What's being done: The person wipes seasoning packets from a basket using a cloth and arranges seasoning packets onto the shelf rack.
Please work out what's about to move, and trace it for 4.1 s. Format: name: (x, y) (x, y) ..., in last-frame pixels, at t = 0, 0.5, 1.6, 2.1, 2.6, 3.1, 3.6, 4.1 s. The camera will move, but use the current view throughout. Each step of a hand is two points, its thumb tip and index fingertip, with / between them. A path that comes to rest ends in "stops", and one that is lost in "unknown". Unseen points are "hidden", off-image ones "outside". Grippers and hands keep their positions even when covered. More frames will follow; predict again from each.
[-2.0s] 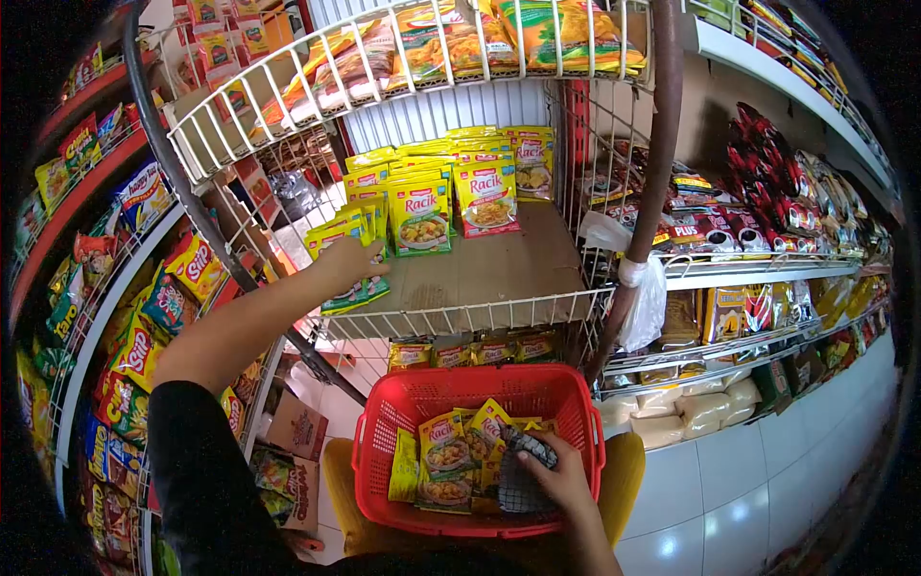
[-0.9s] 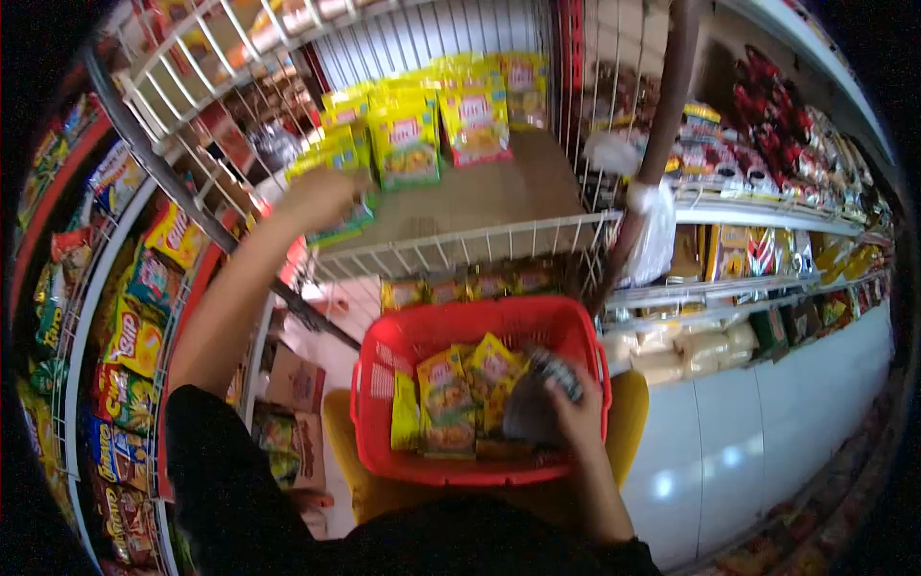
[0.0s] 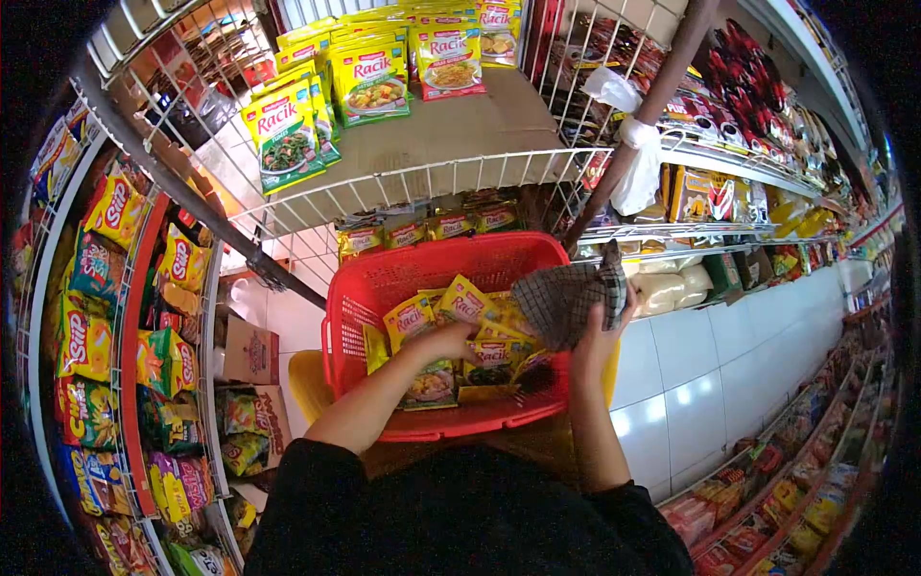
checkered cloth: (568, 300) (599, 307) (575, 326) (492, 344) (494, 351) (550, 349) (550, 360) (486, 355)
bunch of yellow and dark green Racik packets: (489, 353) (477, 263) (458, 270) (476, 267) (446, 262) (492, 285) (480, 276) (447, 295)
left hand: (480, 359)/(474, 338) (439, 253)/(450, 243) (440, 271)/(473, 262) (458, 281)/(470, 276) (422, 267)/(431, 258) (470, 323)/(474, 292) (466, 294)/(462, 278) (429, 296)/(436, 280)
right hand: (598, 299)/(625, 281) (602, 317)/(650, 309) (595, 304)/(614, 291) (511, 365)/(496, 342) (486, 376)/(489, 338) (553, 323)/(572, 301) (525, 341)/(520, 303) (505, 365)/(503, 345)

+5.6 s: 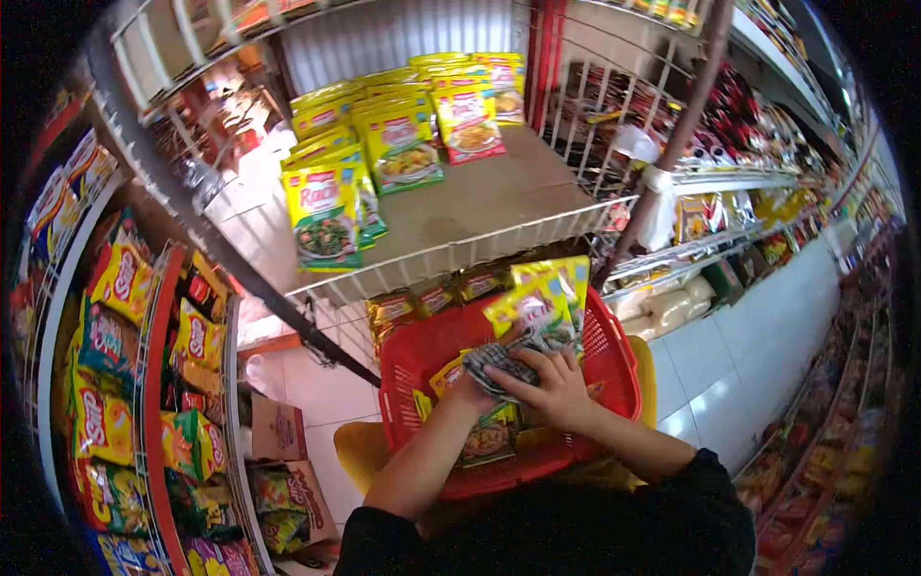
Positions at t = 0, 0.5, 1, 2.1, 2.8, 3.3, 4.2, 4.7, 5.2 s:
checkered cloth: (501, 366) (612, 297) (605, 322) (559, 326) (605, 315) (584, 282) (580, 392) (612, 336) (592, 377)
bunch of yellow and dark green Racik packets: (544, 305) (552, 348) (532, 332) (521, 307) (540, 328) (556, 372) (533, 335) (525, 318) (552, 346)
left hand: (515, 336)/(540, 322) (533, 340)/(545, 339) (519, 330)/(524, 325) (507, 326)/(524, 319) (532, 346)/(540, 334) (522, 343)/(537, 345) (531, 338)/(532, 336) (520, 333)/(531, 329) (543, 352)/(531, 328)
right hand: (524, 387)/(499, 370) (619, 299)/(609, 289) (589, 322)/(590, 307) (560, 363)/(561, 327) (591, 332)/(603, 304) (605, 292)/(585, 294) (572, 363)/(567, 350) (595, 355)/(584, 336) (595, 386)/(587, 357)

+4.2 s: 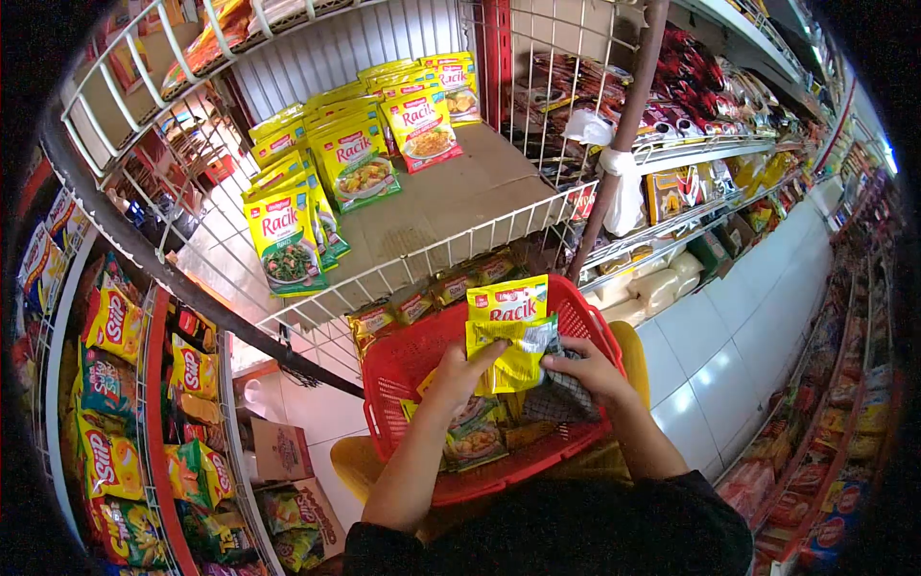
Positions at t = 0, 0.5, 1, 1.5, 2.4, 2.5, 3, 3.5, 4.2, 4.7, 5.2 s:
checkered cloth: (558, 389) (584, 330) (565, 374) (373, 216) (547, 338) (541, 342) (542, 343) (549, 339) (537, 338) (566, 324) (572, 338)
bunch of yellow and dark green Racik packets: (509, 334) (498, 319) (526, 344) (284, 226) (305, 260) stops
yellow and light green Racik packet: hidden hidden hidden hidden hidden hidden hidden (484, 407) (479, 335) (505, 310) (476, 312)
left hand: (499, 340)/(503, 337) (487, 337)/(500, 331) (508, 355)/(496, 331) (433, 392)/(442, 381) (441, 386)/(438, 373) (443, 380)/(437, 364) (469, 423)/(469, 391) (483, 392)/(482, 373) (464, 321)/(460, 300) (488, 324)/(485, 322) (446, 318)/(453, 313)
right hand: (547, 361)/(541, 347) (568, 351)/(552, 333) (569, 383)/(558, 354) (335, 165)/(337, 154) (530, 318)/(513, 322) (524, 325)/(509, 325) (526, 340)/(512, 331) (534, 341)/(515, 328) (523, 328)/(511, 325) (548, 298)/(544, 302) (563, 323)/(538, 313)

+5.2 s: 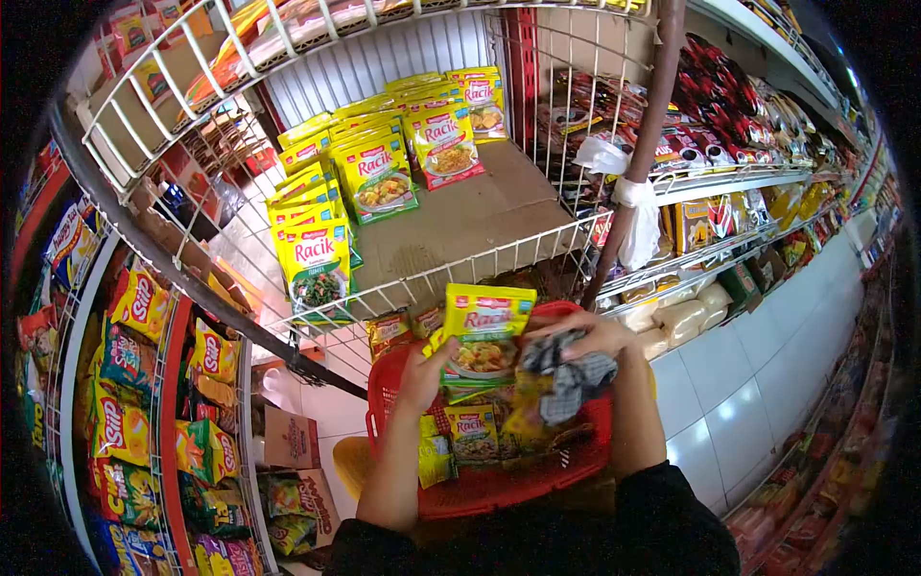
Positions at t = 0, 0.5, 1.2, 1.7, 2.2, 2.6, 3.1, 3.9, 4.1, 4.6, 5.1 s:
checkered cloth: (566, 374) (573, 363) (573, 379) (603, 315) (531, 329) (548, 366) (474, 199) (524, 308) (543, 361) (596, 356) (481, 392)
yellow and light green Racik packet: (485, 333) (513, 317) (520, 336) (585, 307) (505, 338) (523, 344) (436, 118) (408, 179) stops
yellow and light green Racik packet: hidden hidden (515, 408) (501, 353) (484, 378) (479, 355) (489, 347) (499, 346) (488, 341) (558, 312) (497, 324)
yellow and light green Racik packet: hidden hidden hidden hidden hidden hidden hidden hidden hidden (476, 354) (481, 380)
left hand: (447, 339)/(457, 334) (475, 341)/(498, 334) (463, 347)/(486, 341) (454, 343)/(483, 335) (457, 350)/(485, 333) (430, 340)/(473, 326) (423, 331)/(465, 322) (446, 337)/(481, 333) (420, 332)/(454, 323) (429, 334)/(471, 327) (433, 337)/(476, 334)
right hand: (557, 359)/(535, 344) (567, 339)/(558, 320) (567, 336)/(557, 326) (593, 343)/(600, 310) (493, 385)/(528, 317) (525, 399)/(544, 345) (432, 104)/(458, 104) (517, 323)/(524, 295) (528, 351)/(532, 339) (577, 347)/(580, 338) (501, 422)/(481, 388)

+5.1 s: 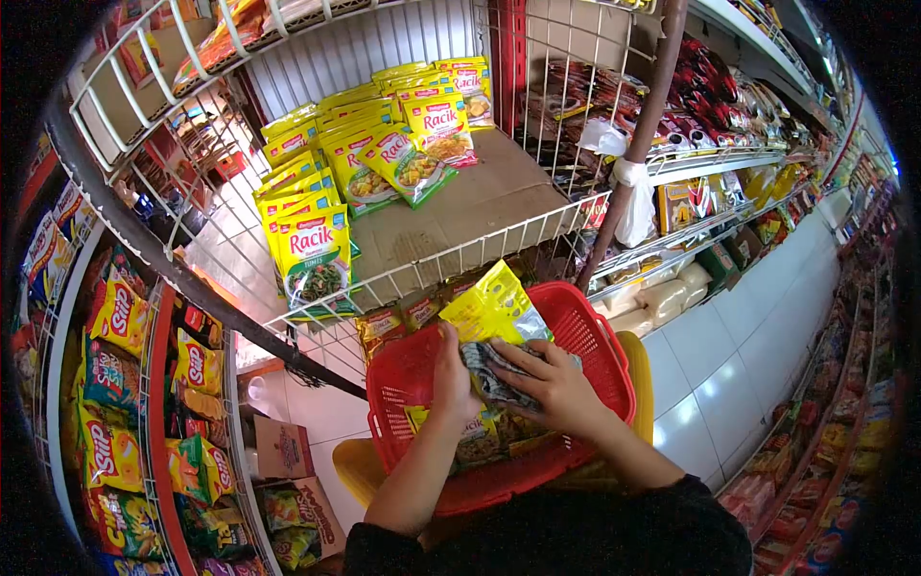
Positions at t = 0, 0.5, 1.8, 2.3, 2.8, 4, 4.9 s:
checkered cloth: (498, 374) (514, 317) (525, 160) (482, 309) (550, 364) (519, 327) (572, 357)
yellow and light green Racik packet: (497, 310) (523, 309) (393, 157) (423, 176) stops
yellow and light green Racik packet: (493, 363) (499, 388) (498, 332) (499, 341) (503, 357) (496, 320) (513, 339)
yellow and light green Racik packet: hidden hidden hidden hidden (472, 312) hidden (457, 344)
left hand: (442, 323)/(483, 319) (474, 335)/(494, 329) (440, 314)/(497, 308) (451, 322)/(494, 312) (457, 318)/(482, 313) (468, 328)/(502, 315) (456, 324)/(477, 316)
right hand: (519, 403)/(498, 371) (523, 342)/(520, 306) (500, 99)/(503, 96) (490, 349)/(477, 318) (529, 355)/(541, 319) (517, 371)/(504, 323) (560, 370)/(567, 349)

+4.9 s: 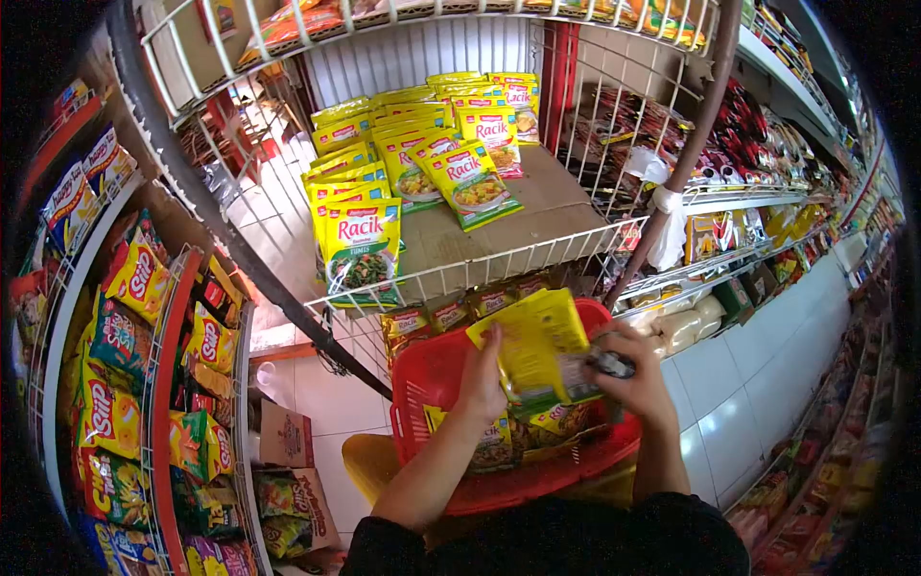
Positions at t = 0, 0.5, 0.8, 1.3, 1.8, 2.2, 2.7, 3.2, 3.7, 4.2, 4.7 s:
checkered cloth: (604, 366) (498, 274) (512, 331) (558, 391) (643, 291) (555, 195) (524, 197) (521, 194) (524, 192) (533, 181) (535, 187)
yellow and light green Racik packet: (545, 347) (451, 174) (443, 202) (443, 202) (443, 202) (443, 202) (443, 202) (443, 202) hidden hidden hidden
yellow and light green Racik packet: (492, 346) (512, 353) (527, 353) (524, 359) (601, 186) (480, 188) (466, 204) (471, 218) (476, 203) (460, 169) (464, 166)
left hand: (495, 326)/(513, 321) (484, 323)/(515, 314) (498, 332)/(528, 323) (486, 324)/(515, 323) (505, 324)/(534, 325) (548, 369)/(545, 366) (551, 365)/(545, 362) (462, 243)/(424, 226) (456, 214)/(444, 141) (432, 162)/(437, 109) (455, 177)/(421, 143)
right hand: (592, 378)/(601, 358) (516, 300)/(504, 250) (522, 353)/(509, 327) (546, 369)/(536, 355) (649, 211)/(616, 208) (497, 178)/(515, 166) (469, 192)/(471, 167) (480, 194)/(473, 172) (480, 183)/(473, 164) (491, 152)/(485, 136) (497, 175)/(486, 152)

